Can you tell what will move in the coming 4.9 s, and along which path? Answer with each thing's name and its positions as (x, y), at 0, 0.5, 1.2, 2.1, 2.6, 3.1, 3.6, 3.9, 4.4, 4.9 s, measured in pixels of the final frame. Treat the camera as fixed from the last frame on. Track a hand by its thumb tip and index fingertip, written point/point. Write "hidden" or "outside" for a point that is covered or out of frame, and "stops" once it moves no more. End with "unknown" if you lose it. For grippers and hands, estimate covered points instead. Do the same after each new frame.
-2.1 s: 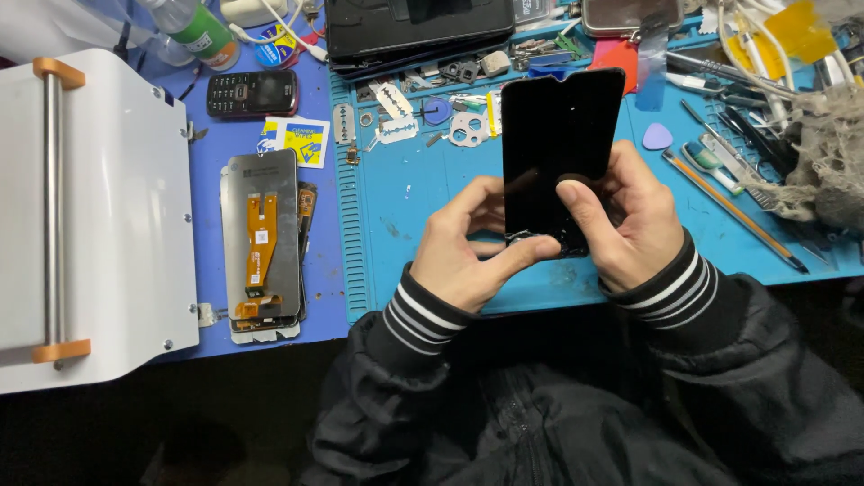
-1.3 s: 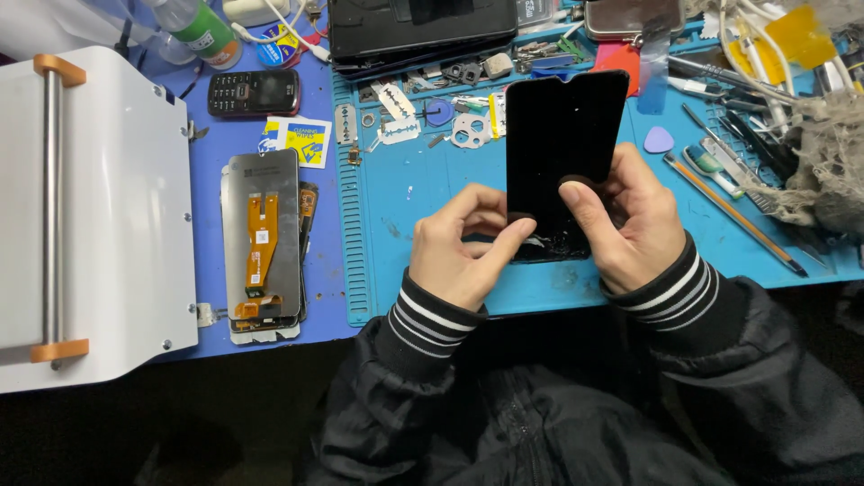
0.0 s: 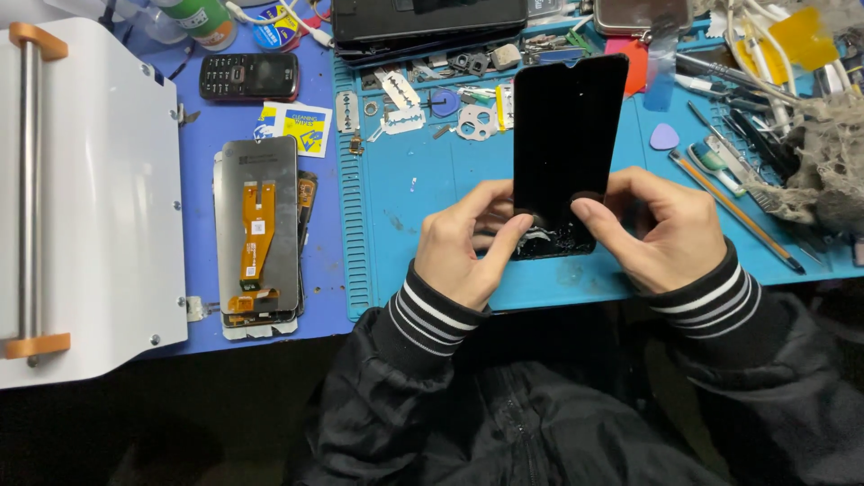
right hand: (583, 204)/(588, 202) (588, 208)/(589, 207) (582, 208)/(593, 207) (601, 210)/(595, 192) (607, 197)/(602, 196) (598, 191)/(612, 204) (600, 217)/(599, 193) (605, 194)/(603, 208) (607, 215)/(601, 205) (591, 227)/(593, 213)

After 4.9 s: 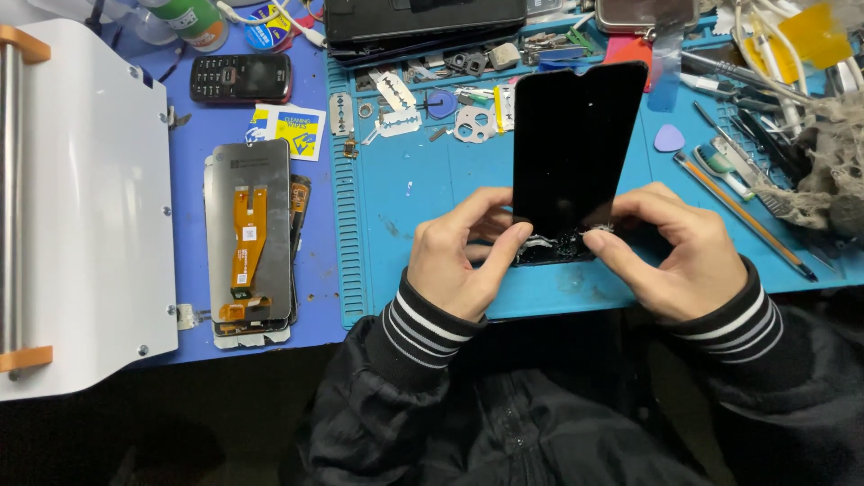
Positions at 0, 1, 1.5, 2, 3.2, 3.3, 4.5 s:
right hand: (591, 237)/(592, 222) (593, 225)/(604, 230) (594, 212)/(601, 219) (615, 205)/(612, 215) (601, 210)/(604, 216) (604, 221)/(605, 217) (590, 241)/(595, 226)

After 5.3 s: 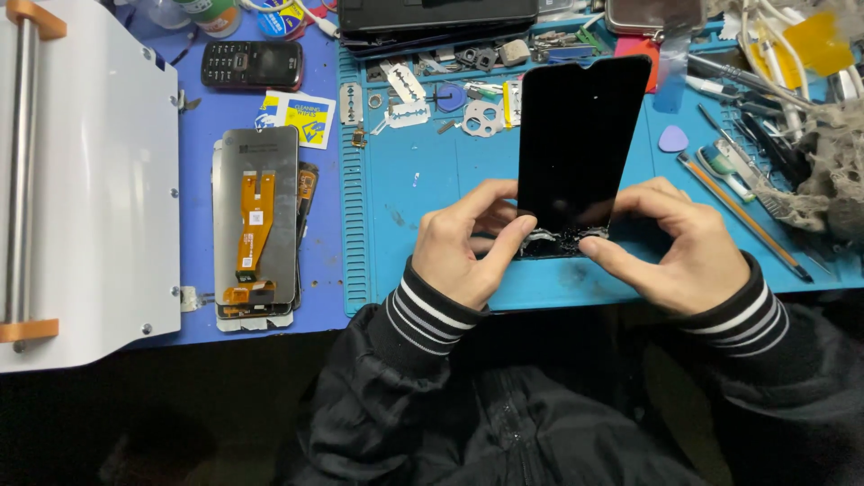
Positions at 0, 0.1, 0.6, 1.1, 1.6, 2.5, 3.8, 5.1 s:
black smartphone screen panel: (575, 157) (577, 157) (575, 157) (574, 155) (572, 155) (482, 168) (456, 196) (448, 204)
left hand: (530, 218)/(531, 195) (531, 220)/(533, 193) (528, 219)/(529, 191) (528, 218)/(528, 193) (530, 218)/(529, 190) (464, 173)/(459, 124) (360, 215)/(485, 134) (346, 220)/(462, 128)
right hand: (587, 244)/(590, 216) (592, 228)/(595, 217) (589, 239)/(593, 221) (598, 231)/(597, 207) (599, 226)/(604, 221) (584, 212)/(573, 206) (561, 199)/(549, 235) (547, 220)/(518, 224)

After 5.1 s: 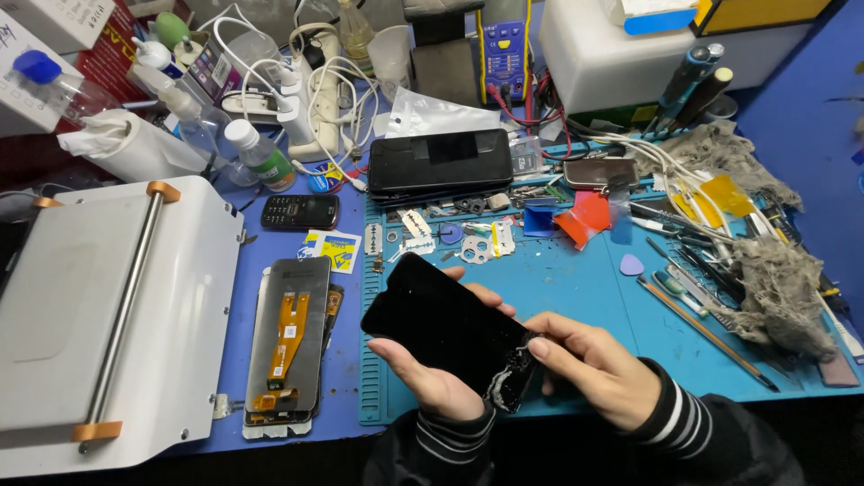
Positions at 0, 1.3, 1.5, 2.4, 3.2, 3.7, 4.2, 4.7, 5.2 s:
left hand: (374, 343)/(461, 275) (379, 330)/(469, 277) (386, 340)/(477, 284) (384, 340)/(477, 288) (382, 331)/(478, 290) (394, 330)/(489, 291) (398, 333)/(494, 293) (388, 325)/(484, 290) (357, 327)/(445, 282)
right hand: (533, 344)/(511, 348) (544, 338)/(535, 360) (523, 342)/(536, 368) (534, 332)/(538, 343) (557, 342)/(529, 352) (544, 332)/(534, 361) (504, 366)/(545, 374) (523, 343)/(526, 360) (550, 333)/(534, 357)

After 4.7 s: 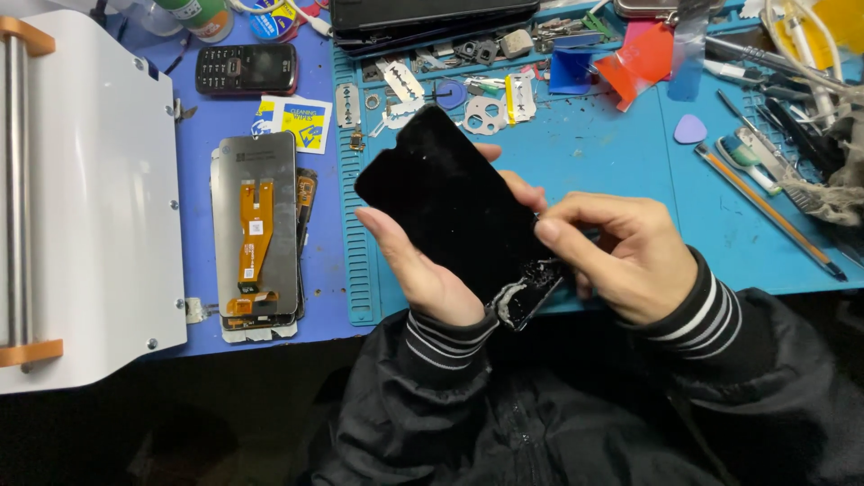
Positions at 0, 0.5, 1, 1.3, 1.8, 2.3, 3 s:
black smartphone screen panel: (460, 217) (432, 217) (435, 226) (438, 226) (433, 224) stops
left hand: (359, 212)/(496, 158) (319, 214)/(439, 146) (333, 248)/(454, 159) (335, 250)/(455, 162) (331, 245)/(448, 159) (325, 239)/(446, 156) (331, 233)/(452, 157)
right hand: (542, 226)/(543, 245) (580, 213)/(553, 242) (546, 238)/(530, 253) (571, 244)/(530, 248) (552, 242)/(522, 247) (555, 251)/(524, 249) (570, 223)/(528, 251)

